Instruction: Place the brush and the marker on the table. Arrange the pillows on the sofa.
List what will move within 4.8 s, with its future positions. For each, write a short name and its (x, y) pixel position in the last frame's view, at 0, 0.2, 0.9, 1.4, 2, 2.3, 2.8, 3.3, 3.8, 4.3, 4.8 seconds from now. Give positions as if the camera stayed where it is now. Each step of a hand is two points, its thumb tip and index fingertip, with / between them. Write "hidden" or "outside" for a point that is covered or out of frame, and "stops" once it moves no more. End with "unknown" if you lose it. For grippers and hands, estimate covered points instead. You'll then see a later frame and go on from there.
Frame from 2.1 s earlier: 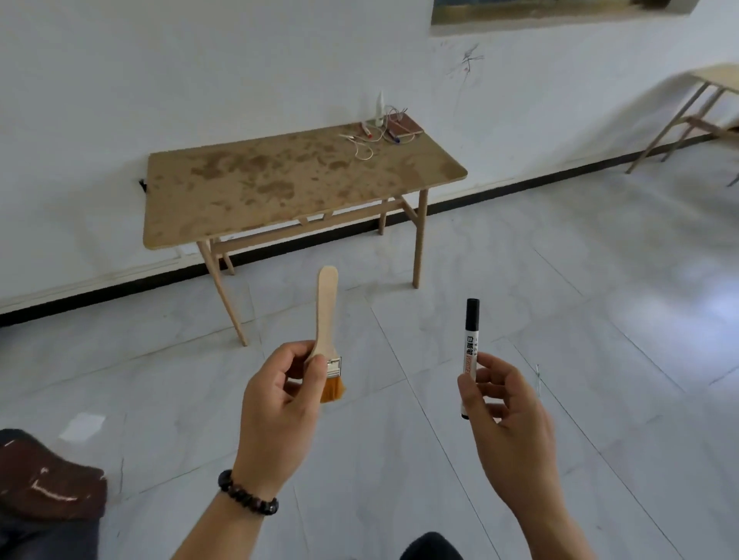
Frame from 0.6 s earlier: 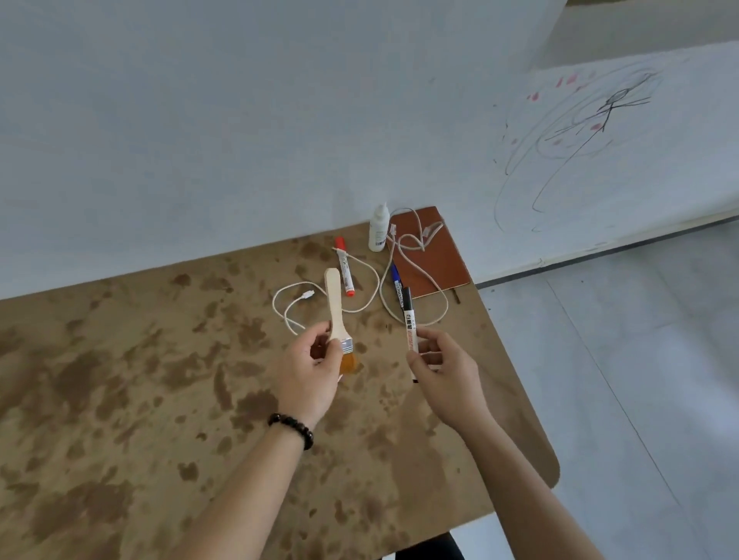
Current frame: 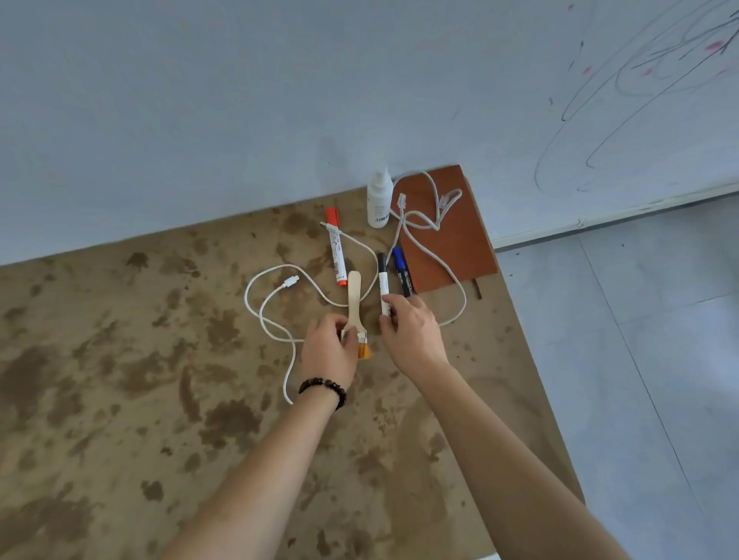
left hand: (352, 326)/(349, 323) (343, 325)/(344, 317) outside unknown
right hand: (387, 315)/(386, 296) (399, 305)/(397, 294) outside/(589, 551) outside unknown

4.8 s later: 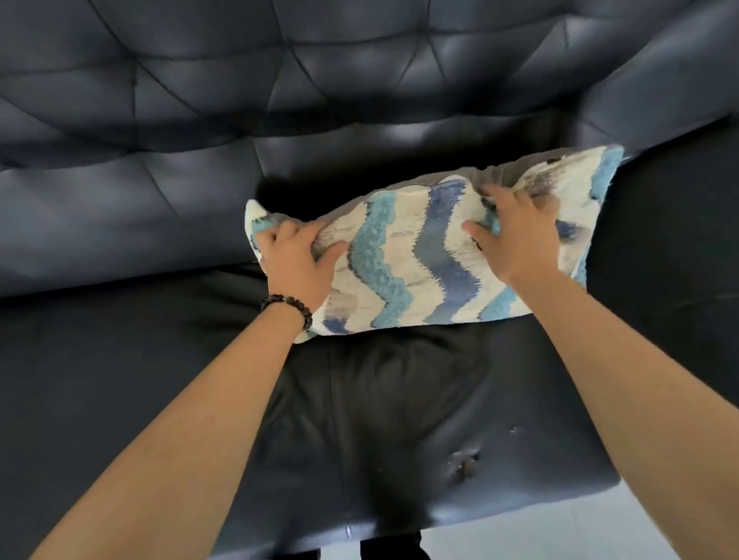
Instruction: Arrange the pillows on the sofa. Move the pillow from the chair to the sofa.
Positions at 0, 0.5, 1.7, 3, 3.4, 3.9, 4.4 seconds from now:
blue and cream zigzag pillow: (430, 251) (294, 241) (306, 272) stops
left hand: (345, 241)/(322, 220) (205, 199)/(153, 143) (195, 308)/(190, 272) unknown
right hand: (468, 221)/(492, 187) (368, 208)/(402, 157) (304, 273)/(354, 215) unknown

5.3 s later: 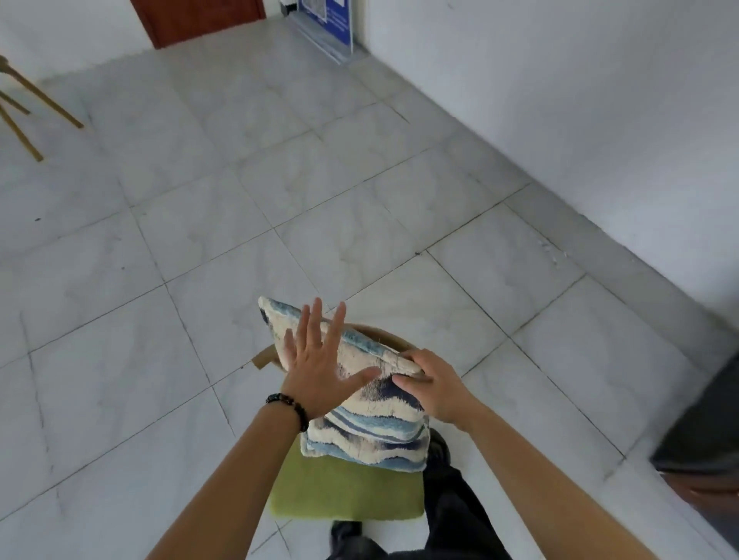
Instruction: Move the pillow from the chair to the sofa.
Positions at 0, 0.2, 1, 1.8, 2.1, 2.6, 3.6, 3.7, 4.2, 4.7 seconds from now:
blue and cream zigzag pillow: (360, 398) (353, 410) outside outside outside outside outside outside outside outside
left hand: (379, 367)/(340, 301) (371, 395)/(359, 361) outside unknown
right hand: (394, 375)/(392, 363) (397, 411)/(391, 393) outside unknown

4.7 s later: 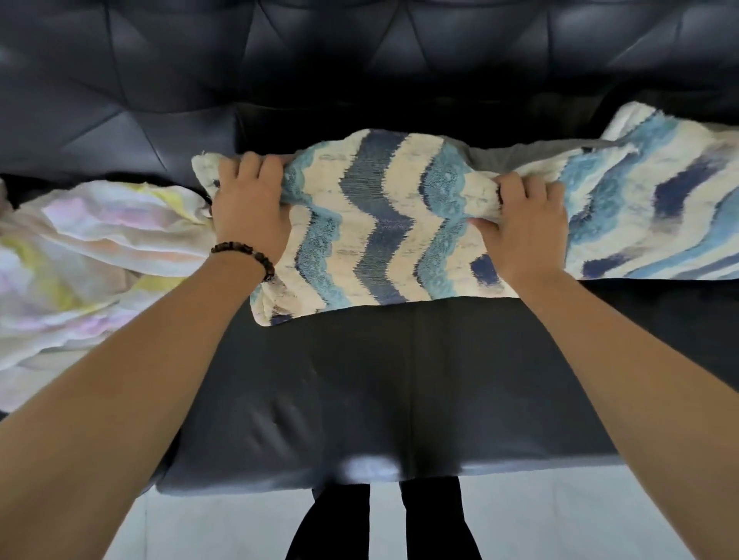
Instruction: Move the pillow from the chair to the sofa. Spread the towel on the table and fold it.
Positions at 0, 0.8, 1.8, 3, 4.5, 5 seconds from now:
blue and cream zigzag pillow: (390, 225) (433, 199) (433, 199) (433, 199) (433, 199) hidden
white towel with pastel stripes: (92, 277) (92, 277) (58, 282) hidden hidden hidden
left hand: (280, 203)/(270, 166) (285, 215)/(268, 167) outside/(1, 370) unknown
right hand: (473, 217)/(506, 187) (478, 202)/(488, 151) (77, 366)/(96, 317) unknown

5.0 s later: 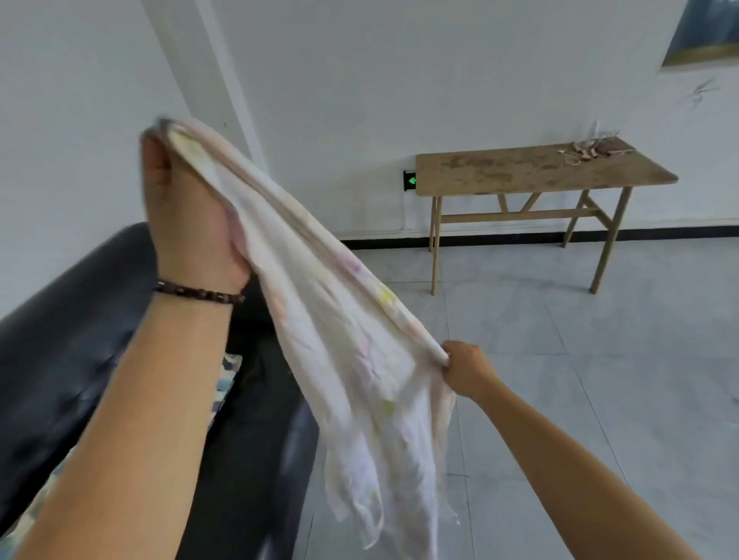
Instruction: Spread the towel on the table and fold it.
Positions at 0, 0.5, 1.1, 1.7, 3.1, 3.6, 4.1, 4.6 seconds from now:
white towel with pastel stripes: (352, 346) (426, 285) (499, 183) (508, 113) (490, 170) (489, 166) (490, 128) (500, 23)
right hand: (452, 366)/(441, 363) (476, 202)/(472, 210) (541, 128)/(546, 135) (539, 106)/(541, 121) (544, 180)/(545, 184) (550, 179)/(551, 180) (548, 102)/(549, 102) outside

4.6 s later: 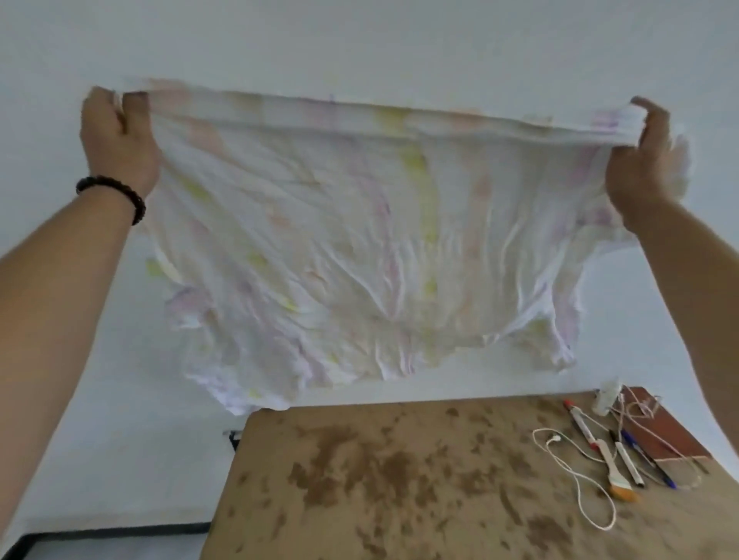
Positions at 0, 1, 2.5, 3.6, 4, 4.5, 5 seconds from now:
white towel with pastel stripes: (393, 237) outside (415, 543) (531, 546) (530, 534) (543, 504) (620, 498)
left hand: (125, 87)/(125, 118) outside outside outside outside outside outside
right hand: (627, 145)/(637, 111) outside outside (653, 520)/(648, 535) (689, 534)/(709, 548) (569, 424)/(574, 430) (606, 358)/(593, 368)

